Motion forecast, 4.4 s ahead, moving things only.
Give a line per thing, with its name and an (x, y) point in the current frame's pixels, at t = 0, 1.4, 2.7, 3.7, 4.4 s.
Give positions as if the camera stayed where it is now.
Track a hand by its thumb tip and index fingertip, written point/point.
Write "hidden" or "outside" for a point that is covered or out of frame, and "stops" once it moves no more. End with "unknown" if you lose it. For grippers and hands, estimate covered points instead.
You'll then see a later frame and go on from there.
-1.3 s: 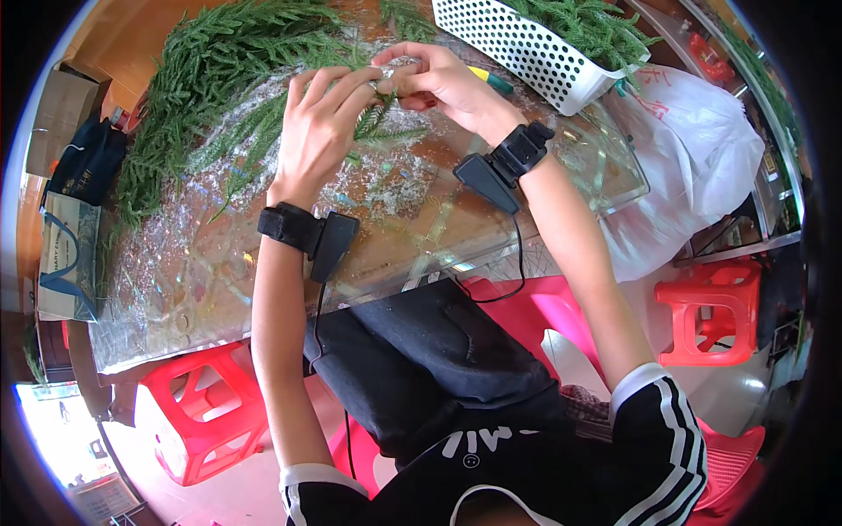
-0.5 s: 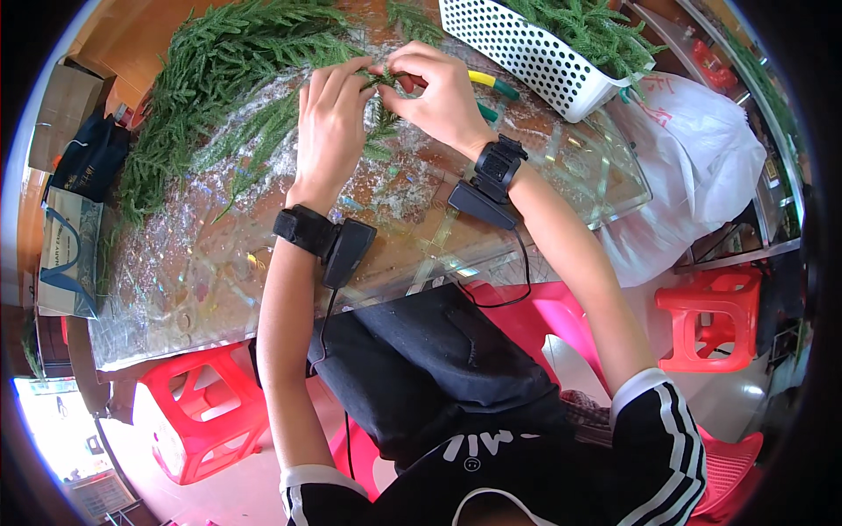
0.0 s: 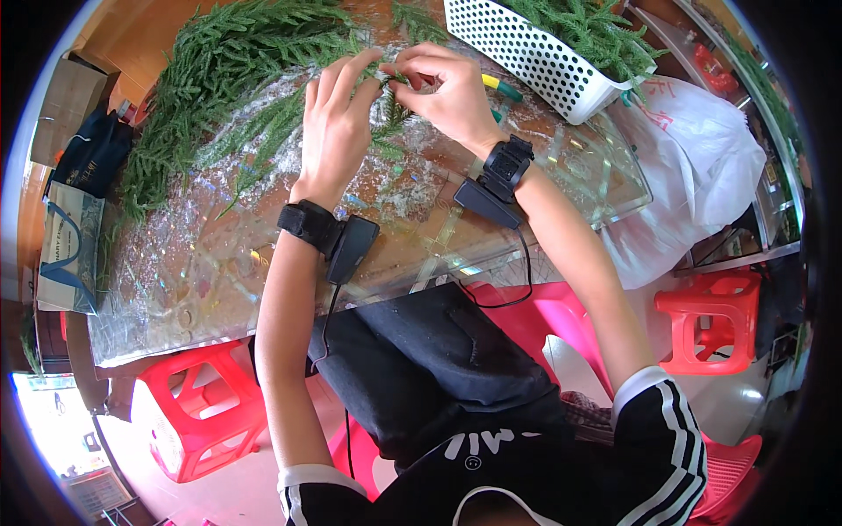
green artificial pine sprig: (385, 95) (372, 86) (387, 109) (379, 103) (369, 104)
left hand: (366, 95)/(375, 83) (369, 88)/(362, 80) (374, 105)/(366, 91) (352, 108)/(368, 83) (367, 106)/(350, 101)
right hand: (394, 85)/(397, 74) (388, 85)/(390, 65) (388, 90)/(385, 106) (394, 102)/(383, 97) (376, 104)/(371, 93)

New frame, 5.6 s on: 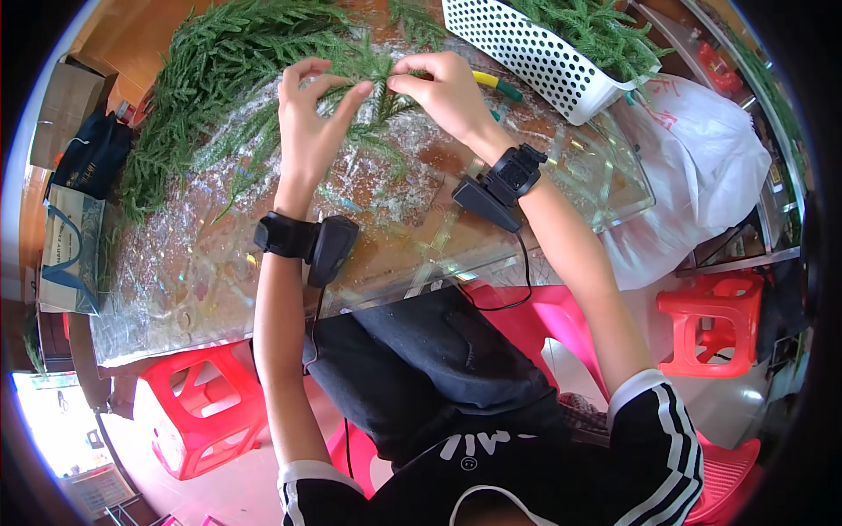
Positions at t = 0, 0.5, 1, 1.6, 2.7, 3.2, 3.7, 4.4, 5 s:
green artificial pine sprig: (372, 87) (369, 81) (368, 81) (363, 94) (379, 108) (386, 125) (387, 124) (382, 114) (366, 101)
left hand: (364, 86)/(343, 89) (361, 88)/(349, 91) (366, 86)/(353, 91) (349, 87)/(333, 84) (366, 109)/(375, 82) (365, 122)/(395, 91) (361, 130)/(391, 95) (356, 123)/(378, 98) (358, 103)/(349, 95)
right hand: (391, 87)/(394, 92) (388, 80)/(384, 60) (390, 75)/(384, 61) (379, 86)/(369, 80) (392, 95)/(388, 97) (394, 106)/(389, 110) (392, 109)/(387, 112) (389, 110)/(379, 109) (377, 111)/(373, 96)

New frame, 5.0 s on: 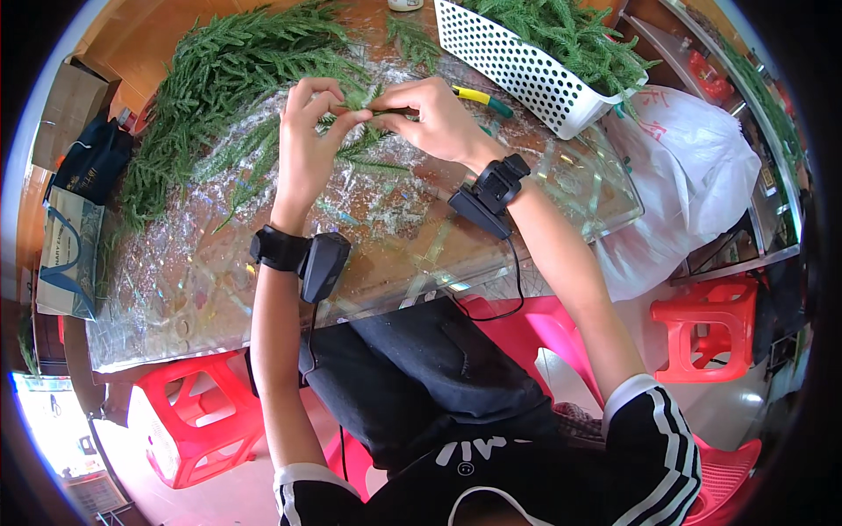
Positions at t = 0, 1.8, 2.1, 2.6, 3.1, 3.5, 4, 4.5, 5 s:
green artificial pine sprig: (364, 118) (360, 114) (357, 118) (364, 103) (365, 101) (363, 99) (358, 104) (359, 122) (366, 134)
left hand: (357, 120)/(348, 112) (351, 112)/(361, 132) (350, 116)/(363, 132) (362, 110)/(346, 107) (362, 112)/(350, 110) (367, 114)/(350, 109) (356, 115)/(346, 102) (340, 125)/(349, 107) (345, 135)/(357, 113)
right hand: (375, 128)/(371, 114) (383, 126)/(377, 120) (384, 124)/(378, 118) (377, 112)/(378, 94) (385, 109)/(359, 82) (391, 107)/(371, 94) (379, 106)/(375, 95) (373, 118)/(368, 115) (381, 122)/(377, 131)

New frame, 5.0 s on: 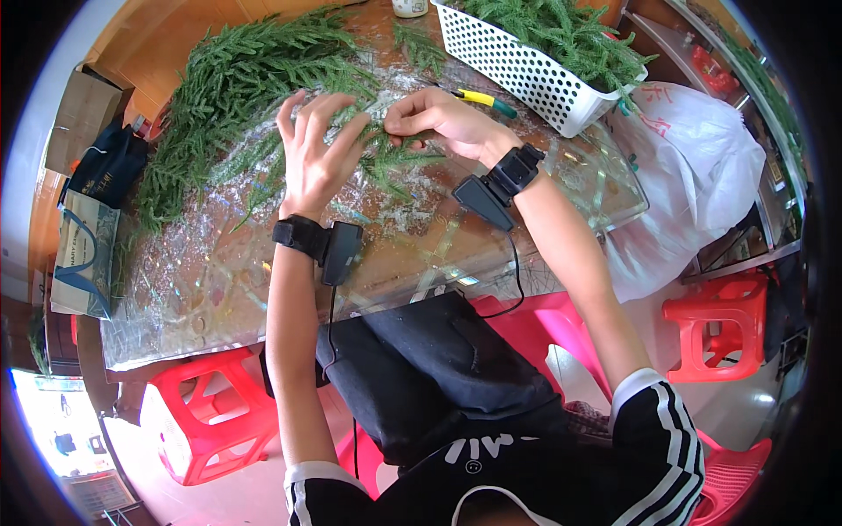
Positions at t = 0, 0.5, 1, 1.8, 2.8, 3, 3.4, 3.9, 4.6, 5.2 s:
green artificial pine sprig: (375, 137) (383, 145) (382, 145) (369, 127) (357, 120) (360, 121) (354, 113) (357, 106) (361, 108) (331, 105)
yellow and green handled pliers: (474, 97) (474, 97) (474, 97) (474, 97) (474, 97) (474, 97) (474, 97) (474, 97) (474, 97) (444, 89)
left hand: (355, 138)/(366, 117) (363, 148)/(385, 124) (365, 146)/(384, 120) (354, 128)/(354, 114) (351, 116)/(361, 122) (357, 113)/(362, 125) (338, 101)/(345, 112) (349, 102)/(359, 121) (356, 108)/(363, 136) (296, 105)/(300, 111)
right hand: (389, 125)/(386, 134) (396, 142)/(406, 145) (391, 131)/(385, 137) (381, 126)/(384, 129) (378, 117)/(379, 110) (379, 120)/(380, 108) (374, 123)/(375, 78) (378, 123)/(382, 69) (395, 117)/(383, 75) (439, 88)/(444, 71)

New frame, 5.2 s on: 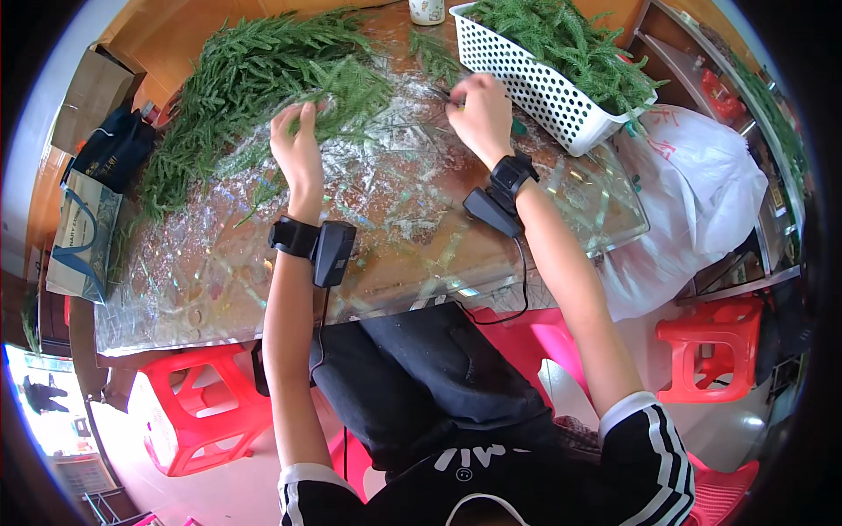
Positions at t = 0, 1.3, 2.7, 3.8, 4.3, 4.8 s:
green artificial pine sprig: (345, 108) (341, 103) (349, 112) (357, 104) (358, 106) (364, 116)
yellow and green handled pliers: (457, 100) (445, 68) (423, 89) (416, 100) (413, 104) (402, 113)
left hand: (310, 105)/(313, 111) (299, 108)/(312, 113) (313, 103)/(327, 108) (343, 125)/(341, 102) (335, 125)/(341, 104) (348, 127)/(350, 109)
right hand: (452, 99)/(458, 82) (449, 73)/(446, 82) (429, 115)/(427, 81) (425, 123)/(418, 87) (423, 127)/(412, 93) (421, 134)/(407, 103)

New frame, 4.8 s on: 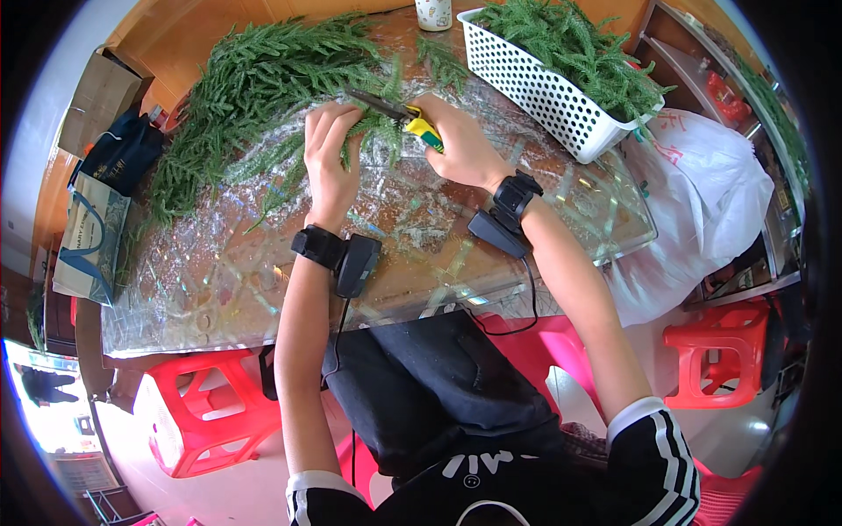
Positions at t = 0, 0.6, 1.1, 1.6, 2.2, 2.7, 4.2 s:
green artificial pine sprig: (372, 124) (372, 125) (375, 124) (373, 120) (365, 117) (363, 112) (392, 125)
yellow and green handled pliers: (410, 121) (411, 125) (411, 126) (420, 113) (447, 123) (442, 121) hidden
left hand: (356, 135)/(359, 116) (357, 141)/(361, 119) (365, 135)/(363, 121) (366, 129)/(359, 121) (349, 121)/(340, 123) (344, 116)/(343, 118) (384, 126)/(386, 136)
right hand: (429, 141)/(415, 110) (436, 143)/(416, 115) (434, 146)/(416, 118) (436, 135)/(432, 104) (439, 138)/(464, 117) (441, 120)/(453, 100) (418, 122)/(407, 110)

